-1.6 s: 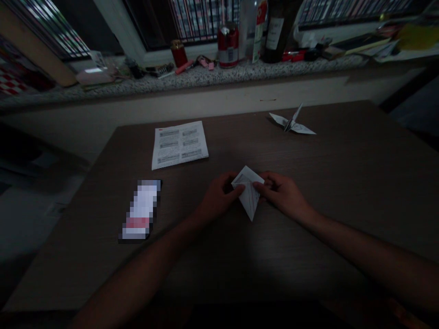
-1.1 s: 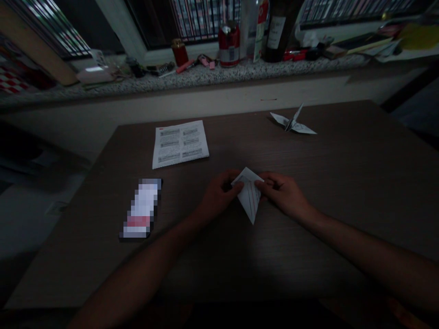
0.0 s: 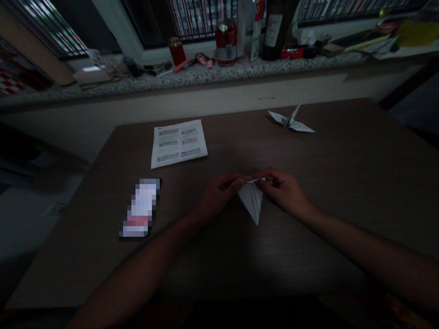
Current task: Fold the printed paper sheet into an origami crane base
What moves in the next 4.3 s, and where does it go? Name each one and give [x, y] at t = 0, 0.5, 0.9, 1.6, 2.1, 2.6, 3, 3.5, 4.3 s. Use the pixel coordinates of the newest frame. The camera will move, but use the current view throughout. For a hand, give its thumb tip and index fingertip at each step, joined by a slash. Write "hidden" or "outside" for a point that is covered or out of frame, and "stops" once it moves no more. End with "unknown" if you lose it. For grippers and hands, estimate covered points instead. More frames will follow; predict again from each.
left hand: [245, 181]/[250, 180] [244, 186]/[246, 177] [244, 181]/[243, 182] [247, 184]/[245, 185] [246, 182]/[244, 185] [245, 182]/[243, 185] [242, 179]/[242, 183] [248, 184]/[245, 186] [247, 185]/[247, 189]

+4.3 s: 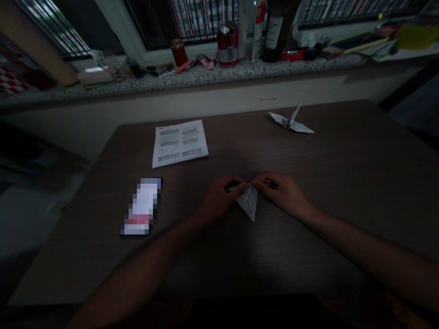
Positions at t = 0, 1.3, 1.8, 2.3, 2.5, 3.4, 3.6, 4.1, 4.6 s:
left hand: [247, 185]/[247, 188] [239, 188]/[246, 182] [248, 206]/[250, 195] [250, 207]/[245, 187] [251, 206]/[246, 187] [243, 205]/[247, 186] stops
right hand: [252, 183]/[252, 188] [255, 178]/[256, 181] [250, 198]/[240, 178] [248, 203]/[241, 178] [248, 204]/[241, 178] [250, 207]/[242, 181] [250, 206]/[243, 179] [251, 205]/[244, 178] [257, 202]/[252, 175]

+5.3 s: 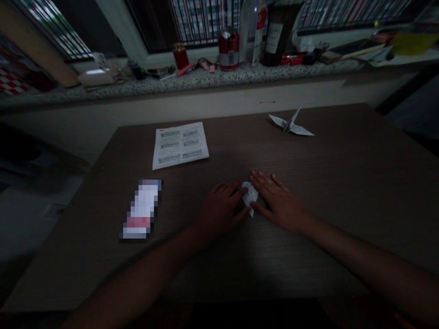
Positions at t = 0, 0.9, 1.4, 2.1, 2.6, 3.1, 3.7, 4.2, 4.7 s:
left hand: [249, 209]/[249, 191] [247, 209]/[246, 180] [248, 208]/[245, 181] [232, 197]/[239, 182] [232, 198]/[239, 182] [232, 198]/[239, 183] [233, 198]/[245, 186] [247, 210]/[248, 186] [245, 205]/[248, 186]
right hand: [251, 204]/[248, 176] [253, 204]/[253, 172] [252, 204]/[249, 180] [252, 204]/[248, 181] [256, 191]/[251, 181] [263, 192]/[256, 186] [260, 201]/[252, 195] [257, 207]/[250, 195] [257, 206]/[250, 195]

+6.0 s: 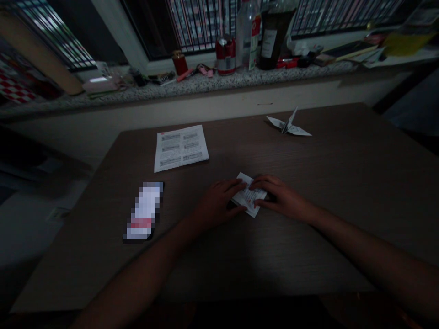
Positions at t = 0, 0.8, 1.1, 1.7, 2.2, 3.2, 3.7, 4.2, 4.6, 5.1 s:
folded printed origami paper: [248, 194] [249, 195] [248, 194] [248, 193] [246, 185] [246, 190] [248, 193] [250, 195] stops
left hand: [245, 210]/[247, 186] [234, 201]/[241, 192] [235, 201]/[242, 190] [234, 186]/[237, 184] [234, 182]/[235, 182] [238, 173]/[237, 163] [231, 180]/[230, 179] [238, 187]/[238, 179] [242, 187]/[240, 180] [239, 187]/[242, 181]
right hand: [256, 203]/[249, 191] [261, 198]/[249, 187] [260, 195]/[247, 185] [252, 188]/[248, 185] [249, 181]/[248, 178] [246, 188]/[241, 174] [250, 191]/[248, 181] [255, 191]/[251, 185] [254, 191]/[249, 185] [254, 191]/[247, 186]

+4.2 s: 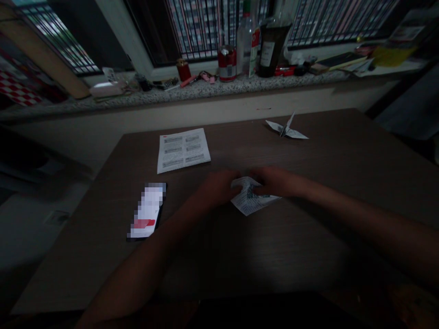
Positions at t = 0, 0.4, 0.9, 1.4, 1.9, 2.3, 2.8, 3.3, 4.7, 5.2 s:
folded printed origami paper: [251, 196] [251, 197] [248, 197] [249, 198] [250, 198] [249, 198] [249, 197] [249, 202] [251, 212] [250, 219]
left hand: [239, 187]/[239, 180] [243, 188]/[240, 181] [240, 188]/[242, 182] [243, 188]/[243, 182] [241, 187]/[241, 186] [239, 193]/[244, 187] [239, 200]/[247, 190] [243, 193]/[248, 190] [249, 195]/[247, 198] [250, 198]/[246, 201]
right hand: [256, 191]/[252, 186] [255, 191]/[250, 186] [254, 192]/[248, 186] [255, 191]/[249, 187] [254, 191]/[248, 188] [257, 190]/[252, 187] [257, 198]/[253, 190] [258, 193]/[258, 189] [259, 188]/[260, 192] [258, 194]/[258, 199]

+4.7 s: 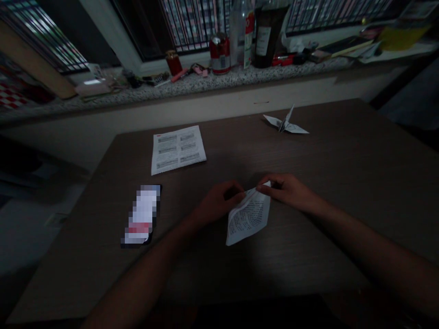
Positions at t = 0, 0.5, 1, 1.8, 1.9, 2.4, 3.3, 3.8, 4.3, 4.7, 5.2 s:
folded printed origami paper: [249, 214] [247, 221] [248, 221] [245, 203] [245, 201] [254, 205] [254, 201] [254, 207] stops
left hand: [246, 196]/[244, 198] [247, 199]/[244, 202] [246, 200]/[245, 201] [242, 199]/[242, 184] [241, 202]/[241, 181] [243, 210]/[248, 191] [232, 185]/[236, 182] [229, 182]/[236, 179] [228, 180]/[234, 180] stops
right hand: [257, 188]/[257, 192] [255, 195]/[255, 199] [255, 197]/[257, 201] [263, 186]/[262, 191] [264, 184]/[263, 188] [265, 183]/[265, 191] [255, 189]/[255, 186] [252, 199]/[253, 200] stops

